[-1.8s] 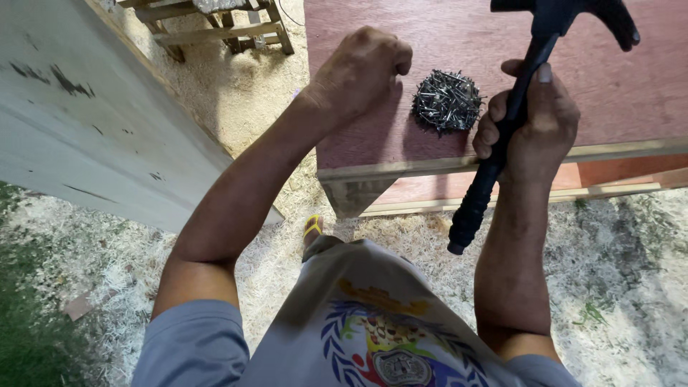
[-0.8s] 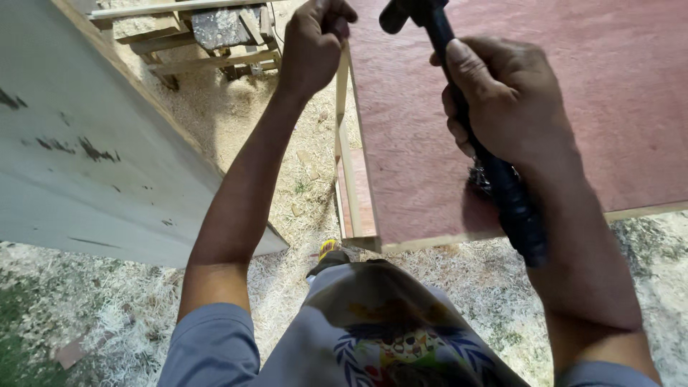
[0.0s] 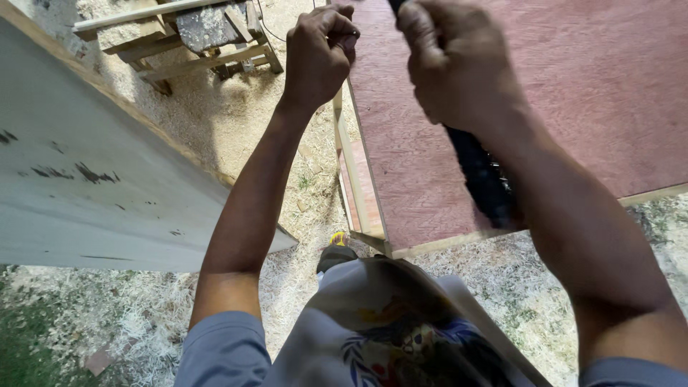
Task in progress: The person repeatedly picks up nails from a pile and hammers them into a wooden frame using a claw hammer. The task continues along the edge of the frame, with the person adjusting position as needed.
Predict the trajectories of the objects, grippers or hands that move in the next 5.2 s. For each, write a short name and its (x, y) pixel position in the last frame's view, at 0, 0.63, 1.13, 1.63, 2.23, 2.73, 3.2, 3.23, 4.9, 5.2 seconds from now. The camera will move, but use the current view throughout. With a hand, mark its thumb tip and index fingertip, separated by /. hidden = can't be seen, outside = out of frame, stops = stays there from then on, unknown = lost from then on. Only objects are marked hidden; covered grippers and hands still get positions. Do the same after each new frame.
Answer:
black claw hammer: (439, 86) (463, 85) (497, 83) (469, 92) (444, 100) (560, 109) (614, 122) (611, 123) outside outside
round clump of nails: (499, 185) (499, 185) (499, 185) (499, 185) (499, 185) (499, 185) (524, 157) (523, 155) (637, 105) (637, 105)
left hand: (352, 36)/(352, 31) (355, 38)/(351, 26) (391, 62)/(387, 67) (393, 56)/(389, 71) (392, 55)/(387, 79) (346, 33)/(347, 67) (515, 191)/(506, 102) (512, 183)/(505, 102) (533, 84)/(539, 83) (520, 74)/(525, 83)
right hand: (400, 6)/(396, 41) (432, 13)/(428, 60) outside/(459, 39) unknown

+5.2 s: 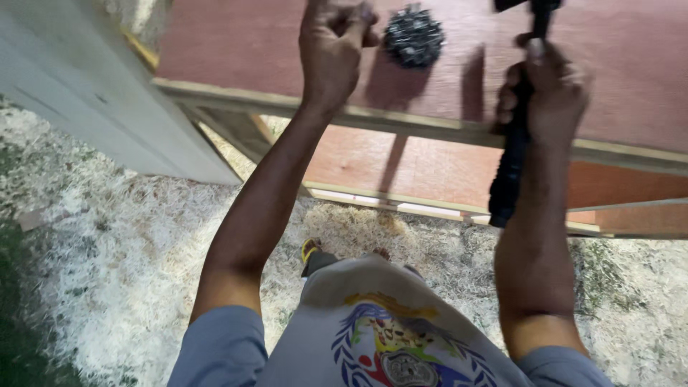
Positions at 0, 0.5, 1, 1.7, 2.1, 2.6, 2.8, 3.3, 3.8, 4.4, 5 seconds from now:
black claw hammer: (523, 97) (419, 96) (330, 102) (478, 82) (449, 83) (463, 82) (461, 89) (348, 122) (308, 143) (287, 146) (353, 155)
right hand: (535, 44)/(518, 42) (414, 86)/(406, 74) (312, 70)/(310, 64) (502, 45)/(485, 40) (463, 42)/(450, 38) (477, 46)/(467, 40) (480, 45)/(469, 42) (341, 97)/(334, 93) (292, 113)/(293, 111) (267, 108)/(267, 105) (351, 128)/(347, 121)

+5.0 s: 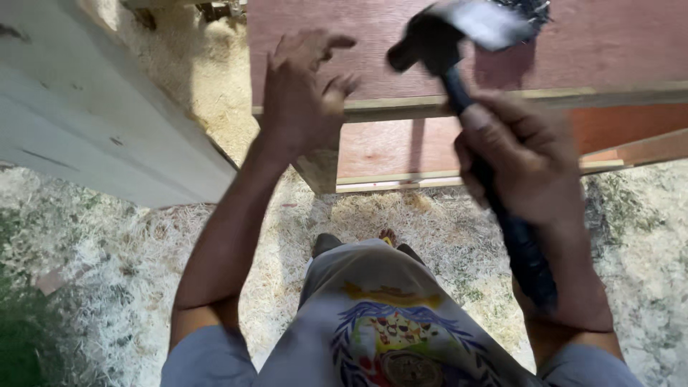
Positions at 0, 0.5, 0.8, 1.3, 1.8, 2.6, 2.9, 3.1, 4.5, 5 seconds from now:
black claw hammer: (482, 145) (561, 60) (554, 70) (545, 69) (549, 80) (537, 118) (512, 137) (528, 126) (606, 136) (607, 137)
thin steel nail: hidden hidden hidden hidden hidden (391, 84) (390, 87) (394, 87) hidden (413, 99)
left hand: (357, 81)/(356, 59) (517, 21)/outside (481, 5)/(477, 4) (440, 9)/(436, 12) (342, 67)/(358, 54) (390, 85)/(392, 82) (388, 89)/(391, 82) (389, 88)/(393, 85) (422, 35)/(436, 28) (448, 79)/(461, 76)
right hand: (481, 117)/(462, 110) (571, 29)/(552, 22) (566, 37)/(544, 27) (557, 36)/(531, 29) (557, 41)/(525, 52) (534, 106)/(506, 93) (486, 103)/(461, 109) (514, 102)/(484, 99) (608, 104)/(571, 101) (606, 104)/(573, 98)

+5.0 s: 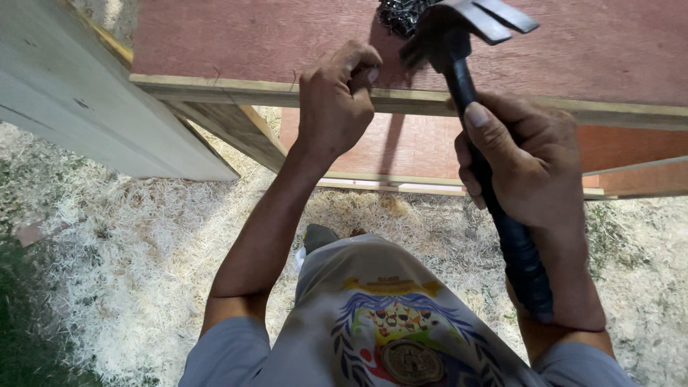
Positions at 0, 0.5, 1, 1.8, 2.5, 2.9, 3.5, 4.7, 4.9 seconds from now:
black claw hammer: (482, 145) (486, 146) (484, 138) (516, 153) (583, 160) (600, 154) (565, 152) (503, 163) (510, 171)
left hand: (365, 71)/(376, 69) (369, 74)/(375, 73) (368, 78)/(377, 77) (368, 41)/(371, 26) (437, 73)/(442, 73) (433, 84)/(440, 80) (439, 78)/(436, 81) (423, 93)/(421, 58) (424, 92)/(425, 59)
right hand: (475, 108)/(457, 100) (475, 109)/(454, 96) (472, 102)/(448, 89) (518, 119)/(495, 112) (586, 124)/(553, 117) (602, 125)/(570, 112) (559, 113)/(526, 114) (485, 169)/(491, 150) (489, 171)/(498, 150)

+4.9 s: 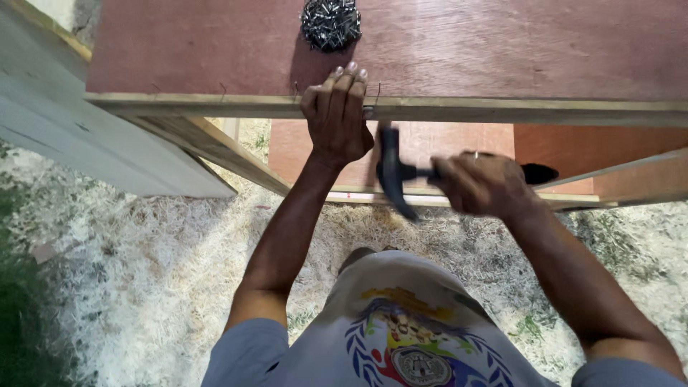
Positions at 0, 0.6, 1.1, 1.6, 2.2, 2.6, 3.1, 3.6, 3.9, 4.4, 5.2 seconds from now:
black claw hammer: (451, 174) (456, 172) (583, 87) (557, 76) (460, 138) (473, 139) (459, 140) (383, 107) (486, 70) (486, 68) (388, 88)
left hand: (361, 102)/(361, 72) (365, 98)/(363, 69) (369, 100)/(365, 72) (369, 100)/(364, 72) (369, 101)/(364, 73) (368, 99)/(362, 71) (365, 106)/(356, 82) (281, 87)/(277, 103) (294, 82)/(294, 94) (296, 84)/(287, 98) (298, 84)/(282, 94)
right hand: (433, 175)/(438, 154) (438, 177)/(442, 153) (582, 18)/(536, 46) (496, 55)/(502, 50) (444, 90)/(449, 119) (443, 103)/(447, 131) (431, 97)/(445, 135) (361, 57)/(361, 93) (455, 69)/(444, 75) (399, 90)/(400, 104) (375, 73)/(371, 101)

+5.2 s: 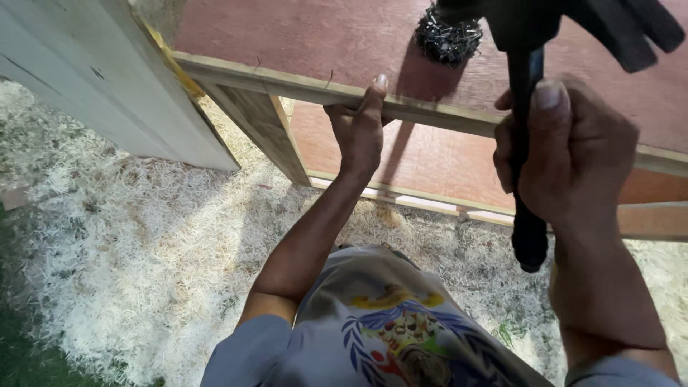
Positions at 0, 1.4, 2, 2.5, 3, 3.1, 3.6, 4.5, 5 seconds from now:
black claw hammer: (526, 118) (476, 100) (408, 133) (425, 71) (419, 103) (356, 132) (339, 99) (574, 132) (642, 116)
round clump of nails: (448, 34) (448, 34) (448, 34) (448, 34) (448, 34) (448, 34) (448, 34) (448, 34) (537, 9)
left hand: (380, 82)/(353, 87) (325, 72)/(313, 85) (325, 76)/(326, 88) (248, 50)/(199, 42) (263, 56)/(211, 37) (262, 55)/(212, 36) (261, 56)/(213, 37) (435, 87)/(436, 47) (522, 30)/(518, 28)
right hand: (524, 104)/(494, 125) (458, 75)/(441, 87) (386, 83)/(393, 112) (363, 42)/(365, 69) (382, 107)/(389, 112) (353, 97)/(363, 108) (325, 61)/(328, 83) (570, 96)/(555, 109) (646, 73)/(631, 82)

